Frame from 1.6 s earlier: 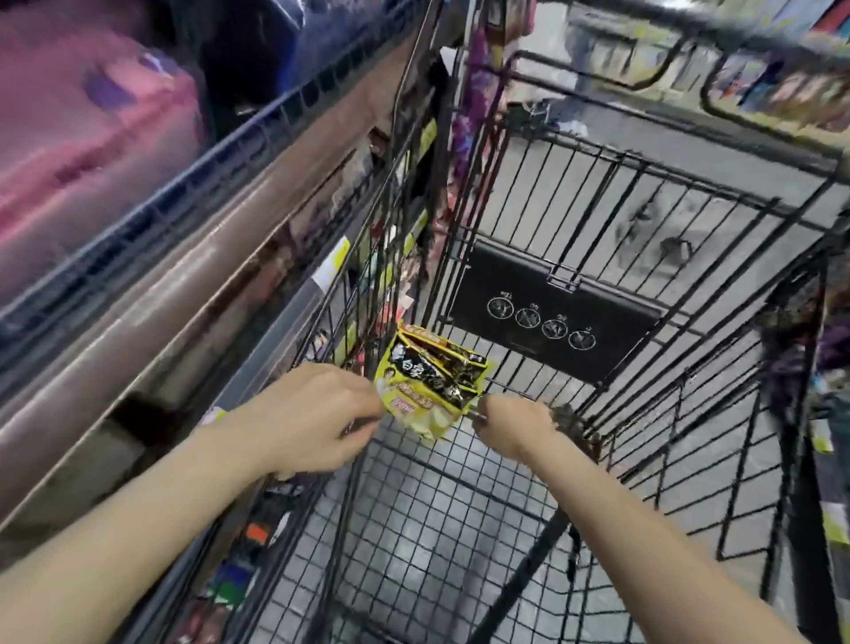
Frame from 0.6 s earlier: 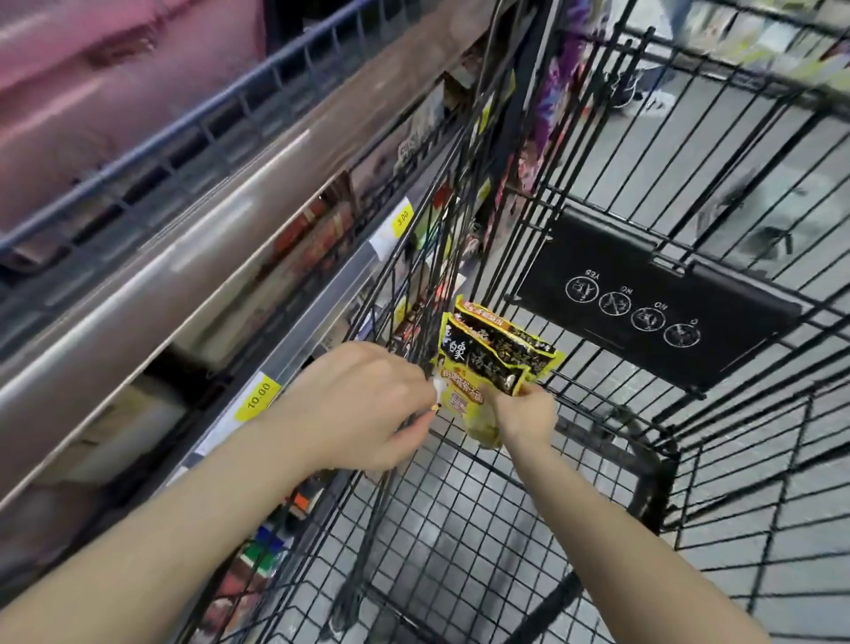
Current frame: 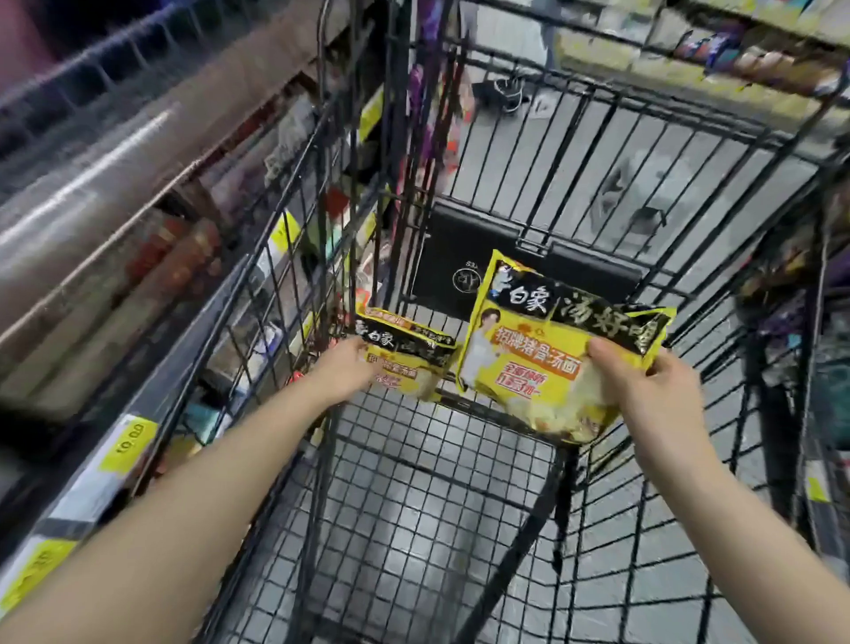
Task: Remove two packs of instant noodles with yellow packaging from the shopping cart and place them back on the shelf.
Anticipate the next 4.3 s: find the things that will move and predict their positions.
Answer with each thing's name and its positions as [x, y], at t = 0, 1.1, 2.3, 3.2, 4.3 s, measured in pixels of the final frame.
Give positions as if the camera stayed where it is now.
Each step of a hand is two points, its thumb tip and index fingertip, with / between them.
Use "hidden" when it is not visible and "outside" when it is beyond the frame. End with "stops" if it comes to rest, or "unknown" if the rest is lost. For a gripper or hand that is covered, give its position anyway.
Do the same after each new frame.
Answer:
yellow pork bone noodle pack: [558, 352] [597, 358] hidden hidden hidden
yellow pork bone noodle pack: [404, 356] [418, 375] hidden hidden hidden
left hand: [383, 361]/[364, 344] [409, 366]/[393, 358] unknown
right hand: [592, 339]/[598, 346] [610, 331]/[615, 340] unknown

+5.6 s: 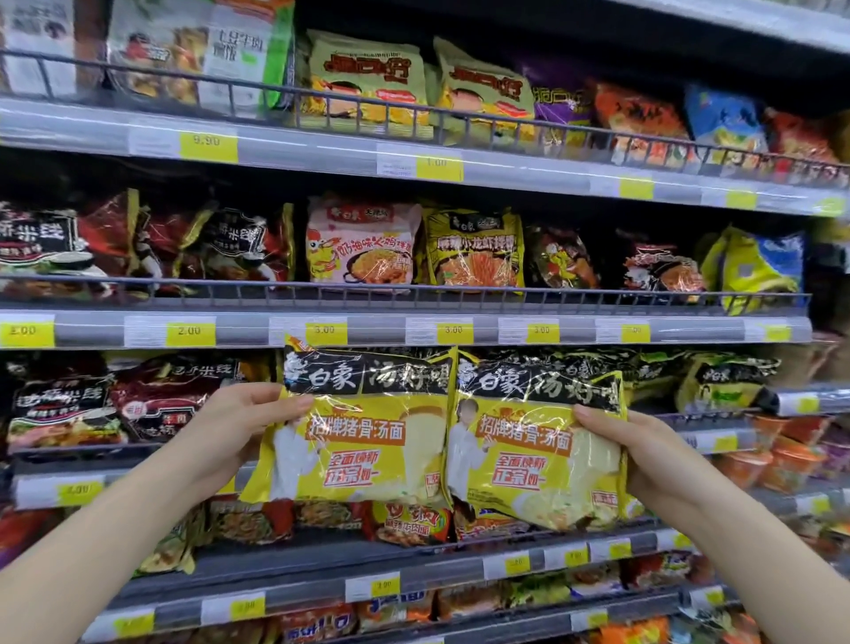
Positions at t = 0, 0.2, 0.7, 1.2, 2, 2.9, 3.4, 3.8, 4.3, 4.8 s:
yellow pork bone noodle pack: [535, 441] [512, 440] [465, 459] [421, 391] [416, 394] stops
yellow pork bone noodle pack: [359, 428] [362, 432] [342, 446] [329, 431] [330, 422] [340, 406] [342, 398] [350, 377] [332, 386] [330, 389]
left hand: [314, 400]/[302, 427] [318, 420]/[309, 421] [317, 435]/[313, 422] [297, 432]/[290, 421] [302, 417]/[297, 402] [313, 401]/[304, 397] [286, 363]/[295, 389] unknown
right hand: [563, 413]/[556, 422] [539, 421]/[531, 427] [496, 431]/[491, 442] [442, 352]/[455, 357] [436, 373]/[451, 379] [400, 365]/[408, 375] [371, 396]/[368, 395] [376, 374]/[387, 370] [345, 388]/[366, 380] [352, 388]/[378, 356]

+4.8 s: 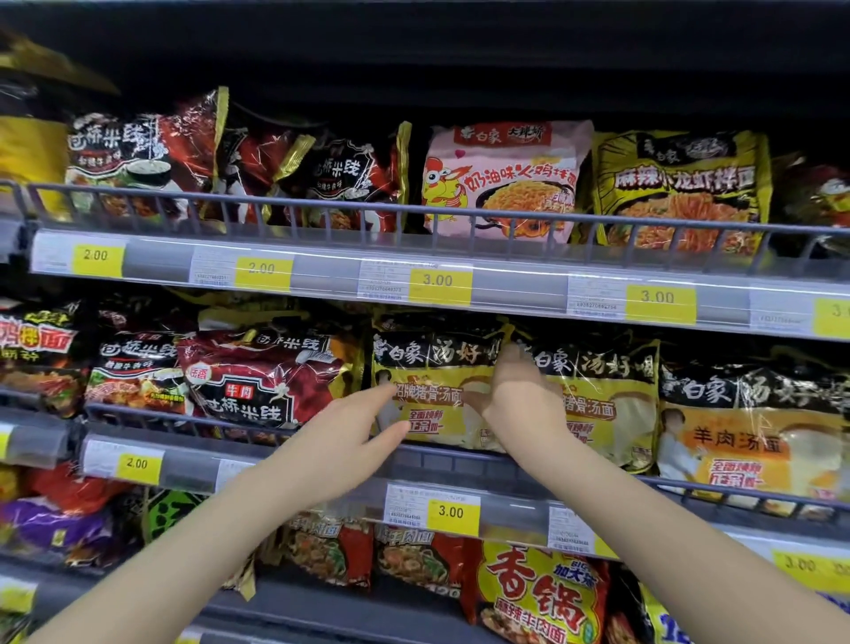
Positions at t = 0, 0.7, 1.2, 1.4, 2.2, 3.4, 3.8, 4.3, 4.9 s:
yellow pork bone noodle pack: [590, 402] [590, 402] [590, 402] [590, 402] [588, 399] [572, 392] [565, 392] stops
orange lamb soup noodle pack: [752, 436] [752, 436] [752, 436] [752, 436] [752, 436] [752, 436] [759, 433] [743, 432] [735, 430]
left hand: [414, 423]/[404, 375] [396, 418]/[412, 331] [417, 406]/[381, 320] [410, 385]/[359, 355] [525, 421]/[514, 379] [549, 436]/[535, 440] [627, 441]/[623, 433] [671, 426]/[660, 426] [676, 468]/[656, 471]
right hand: [466, 390]/[505, 352] [479, 434]/[467, 341] [471, 414]/[488, 331] [467, 410]/[505, 363] [614, 433]/[637, 411] [598, 449]/[603, 467] outside/[843, 467] [789, 430]/[796, 441] [775, 483]/[789, 468]

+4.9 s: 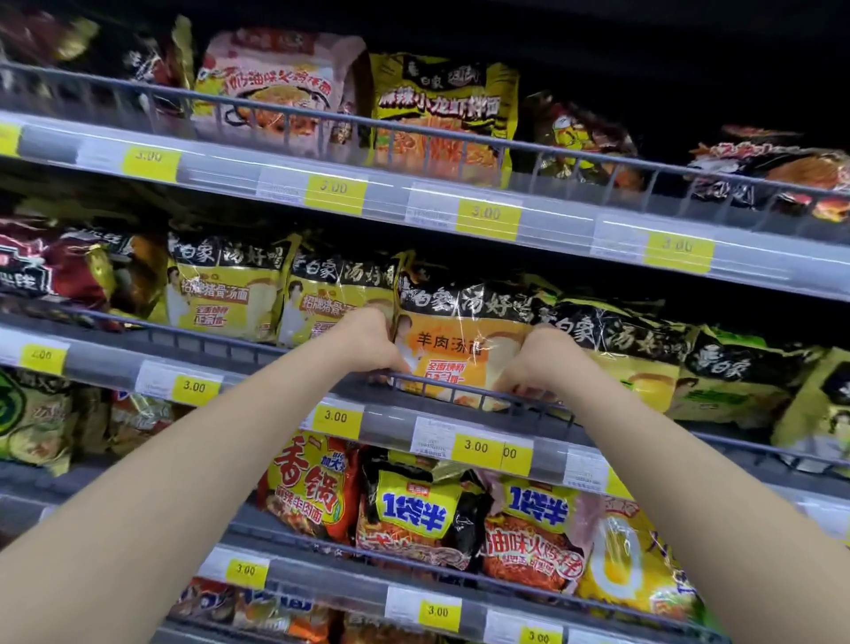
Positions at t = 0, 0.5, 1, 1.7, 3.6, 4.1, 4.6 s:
orange lamb soup noodle pack: [461, 339] [458, 338] [441, 327] stops
yellow-green chicken soup noodle pack: [622, 356] [622, 356] [601, 366] [594, 368] hidden hidden hidden
red and yellow spicy beef noodle pack: [309, 485] [309, 485] [309, 485] [309, 485] [312, 475] [330, 459] [312, 477]
left hand: [412, 370]/[385, 368] [415, 344]/[392, 337] [571, 375]/[552, 343] [562, 344]/[563, 305] [258, 464]/[268, 452] [268, 460]/[268, 441] [272, 483]/[275, 455]
right hand: [493, 388]/[517, 380] [497, 363]/[533, 379] [645, 394]/[685, 377] [654, 367]/[660, 373] [320, 505]/[333, 487] unknown

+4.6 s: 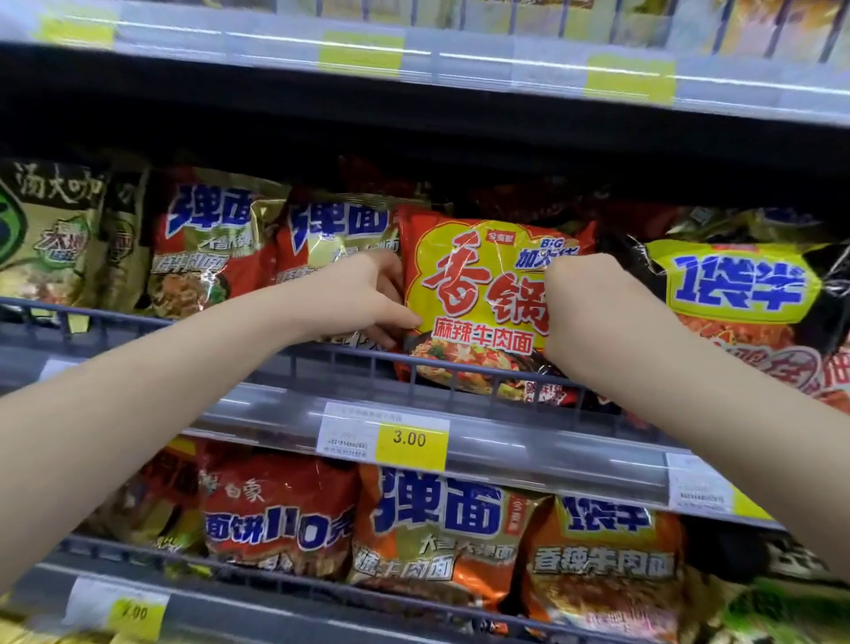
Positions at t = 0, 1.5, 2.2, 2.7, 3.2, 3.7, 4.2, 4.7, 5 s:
red and yellow spicy beef noodle pack: [489, 303] [466, 302] [471, 297] [467, 295] [450, 295] [453, 286] stops
red and gold noodle pack with blue lettering: [339, 252] [343, 269] [334, 257] [320, 252] [320, 252] [321, 263] [349, 270] [358, 272] [358, 273]
left hand: [421, 322]/[414, 291] [311, 299]/[308, 282] [348, 306]/[361, 285] [390, 328]/[396, 310] [383, 321]/[391, 322] [291, 282]/[293, 275] [300, 268]/[297, 260] [300, 283]/[296, 270] [289, 288]/[292, 279]
right hand: [569, 321]/[576, 314] [532, 309]/[522, 304] [503, 330]/[516, 327] [500, 340]/[512, 338] [494, 356]/[510, 343] [356, 276]/[351, 280] [377, 290]/[390, 252] [402, 293]/[399, 269] [409, 285]/[408, 264]

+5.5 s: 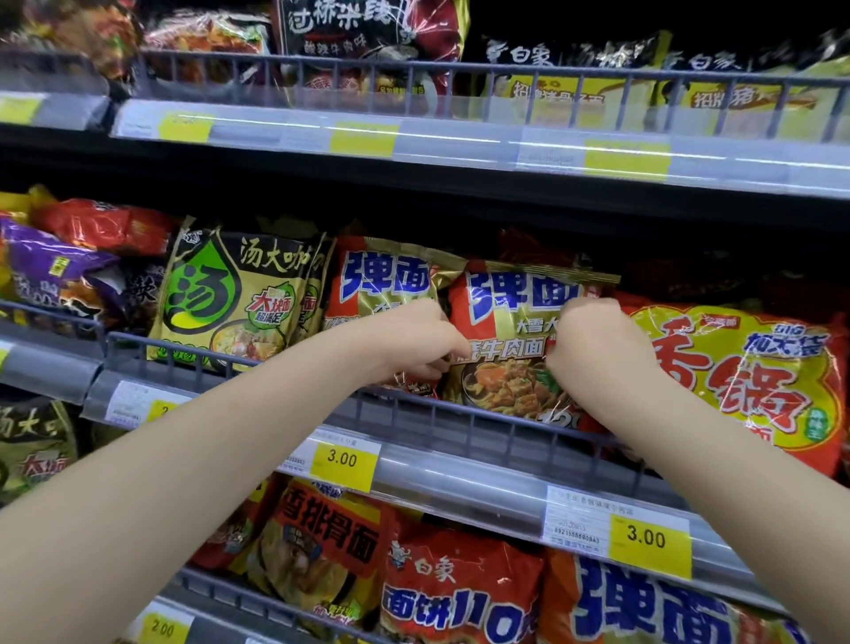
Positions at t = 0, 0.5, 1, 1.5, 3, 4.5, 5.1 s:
red and gold noodle pack with blue lettering: [515, 343] [539, 325] stops
red and gold noodle pack with blue lettering: [385, 295] [391, 318] [388, 317] [385, 315] [372, 313] [369, 293] [369, 293]
left hand: [466, 349]/[461, 351] [363, 314]/[347, 299] [353, 329]/[339, 301] [341, 330]/[342, 310] [314, 304]/[325, 302] [191, 319]/[178, 290] [164, 304]/[187, 293]
right hand: [567, 347]/[572, 323] [431, 321]/[471, 327] [445, 335]/[447, 329] [441, 334]/[439, 328] [377, 319]/[401, 310] [247, 338]/[295, 331] [263, 329]/[268, 323]

